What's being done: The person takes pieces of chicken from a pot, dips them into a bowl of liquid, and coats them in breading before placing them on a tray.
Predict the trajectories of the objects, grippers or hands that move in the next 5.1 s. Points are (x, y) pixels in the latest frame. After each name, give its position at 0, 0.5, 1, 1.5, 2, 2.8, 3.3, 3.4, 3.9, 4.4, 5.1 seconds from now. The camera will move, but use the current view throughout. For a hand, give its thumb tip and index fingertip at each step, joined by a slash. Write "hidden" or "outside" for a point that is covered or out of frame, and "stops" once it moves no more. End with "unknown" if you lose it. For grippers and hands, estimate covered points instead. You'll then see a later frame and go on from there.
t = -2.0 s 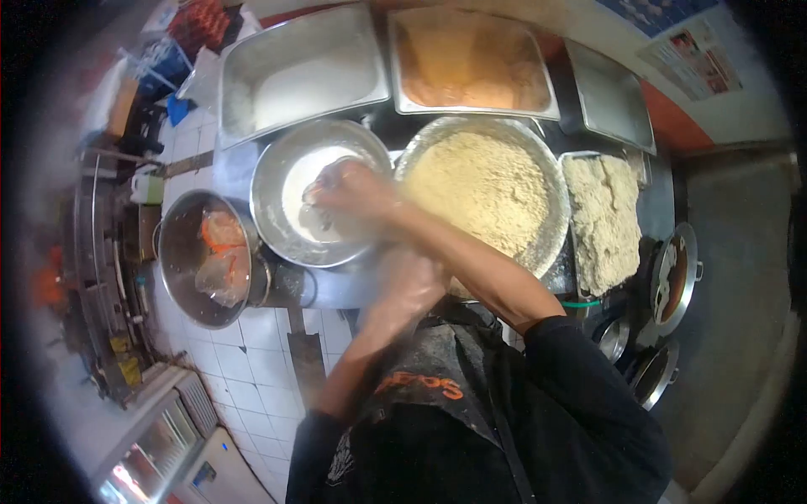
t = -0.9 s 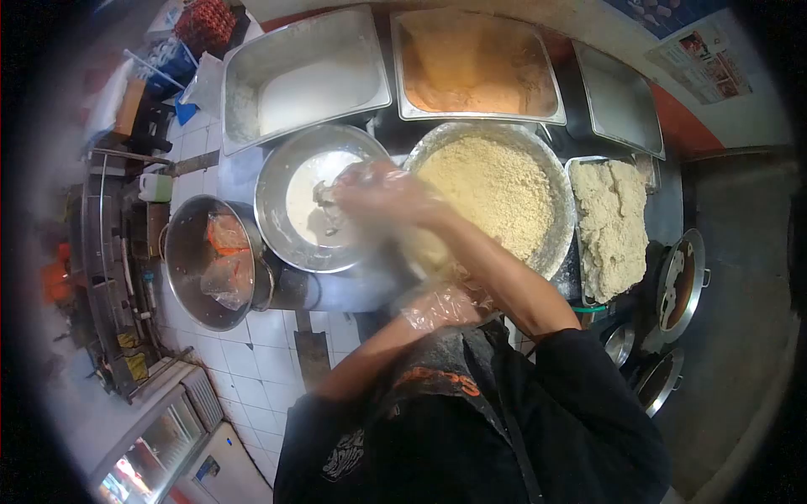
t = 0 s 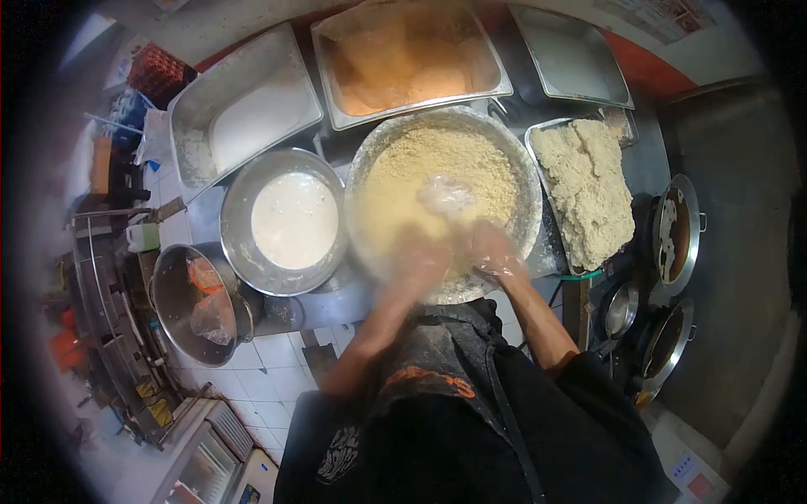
left hand: (445, 240)/(411, 240) (438, 246)/(438, 226) (453, 223)/(462, 207) (469, 220)/(475, 203) (461, 224)/(466, 204) (437, 143)/(408, 130) (440, 139)/(427, 145) (434, 151)/(417, 162) (467, 230)/(469, 202) (453, 244)/(455, 220) (445, 228)/(446, 208)
right hand: (455, 231)/(473, 235) (456, 232)/(457, 232) (411, 189)/(399, 166) (424, 197)/(411, 176) (404, 201)/(390, 175) (454, 143)/(457, 142) (447, 142)/(455, 143) (452, 140)/(456, 147) (421, 191)/(416, 170) (410, 224)/(398, 179) (409, 201)/(396, 175)

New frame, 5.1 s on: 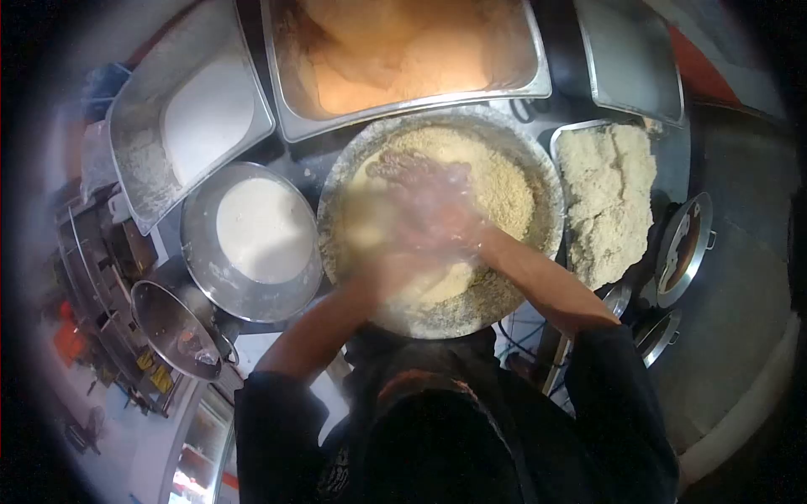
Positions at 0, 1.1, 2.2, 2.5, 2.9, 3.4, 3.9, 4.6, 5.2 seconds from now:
chicken piece: hidden hidden (456, 216) (460, 225) (465, 235) (552, 238) (608, 181) hidden hidden
left hand: (438, 247)/(442, 220) (432, 257)/(436, 226) (440, 303)/(434, 267) (438, 301)/(429, 265) (432, 294)/(424, 260) (429, 293)/(418, 261) (428, 292)/(418, 264) (423, 286)/(413, 260) (199, 335)/(194, 328)
right hand: (396, 222)/(381, 184) (376, 234)/(360, 204) (435, 198)/(451, 187) (441, 208)/(462, 199) (462, 239)/(485, 213) (585, 246)/(598, 206) (639, 191)/(639, 176) (588, 210)/(592, 197) (549, 201)/(585, 157)

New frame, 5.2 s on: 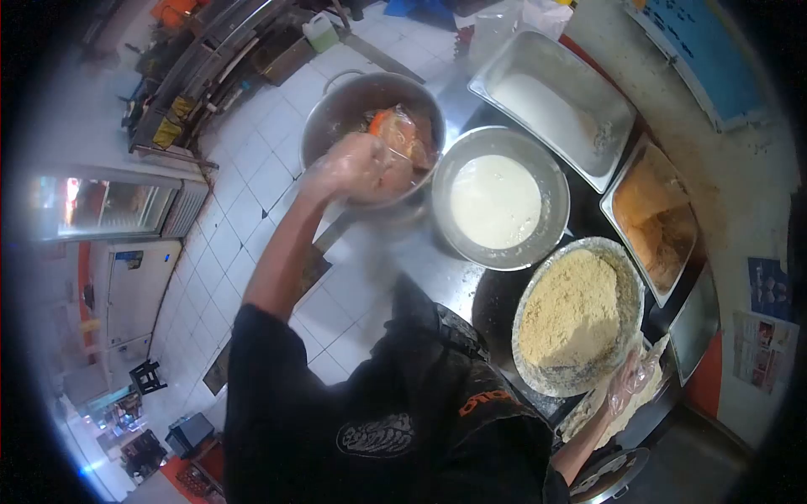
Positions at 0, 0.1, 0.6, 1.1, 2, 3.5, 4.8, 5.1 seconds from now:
chicken piece: hidden hidden hidden (375, 133) (501, 206) (494, 223) (510, 213) (509, 213)
left hand: (383, 168)/(379, 159) (398, 175)/(392, 163) (399, 182)/(386, 175) (371, 115)/(371, 102) (501, 215)/(506, 200) (450, 233)/(454, 223) (510, 295)/(511, 281) (532, 340)/(544, 316)
right hand: (636, 345)/(658, 341) (634, 334)/(661, 327) (624, 320)/(653, 308) (541, 219)/(555, 189) (489, 234)/(488, 217) (502, 214)/(510, 215) (515, 189)/(527, 182) (513, 203)/(525, 197)

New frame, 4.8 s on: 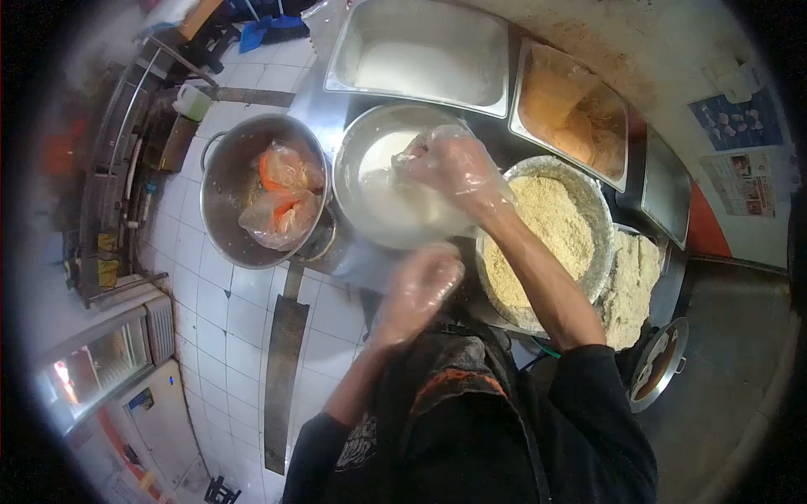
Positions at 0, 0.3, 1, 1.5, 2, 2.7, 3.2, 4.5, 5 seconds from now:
chicken piece: (416, 189) (416, 190) (432, 185) (456, 192) (550, 235) hidden hidden hidden hidden
left hand: (457, 266)/(453, 251) (509, 290)/(508, 261) (556, 311)/(561, 279) (523, 329)/(531, 300) (517, 313)/(518, 285) (572, 265)/(551, 239) (558, 269)/(552, 220) unknown
right hand: (408, 164)/(418, 150) (413, 179)/(425, 165) (414, 193)/(423, 176) (463, 189)/(458, 183) (574, 227)/(568, 227) (580, 257)/(558, 265) (578, 254)/(575, 250) (511, 222)/(513, 194) (503, 216)/(502, 192)

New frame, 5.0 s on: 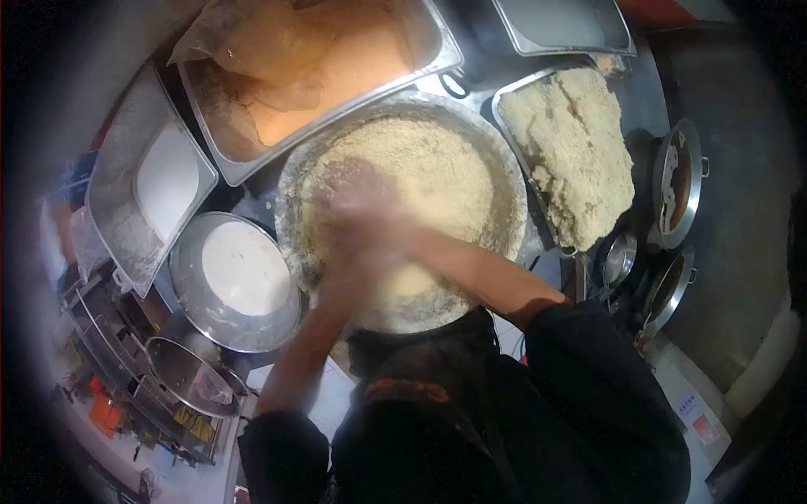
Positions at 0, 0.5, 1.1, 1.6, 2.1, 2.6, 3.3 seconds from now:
right hand: (341, 220)/(323, 191) (329, 220)/(320, 186) (398, 167)/(406, 153) (368, 212)/(361, 175) (356, 226)/(354, 192) (348, 220)/(349, 188) (419, 201)/(426, 189)

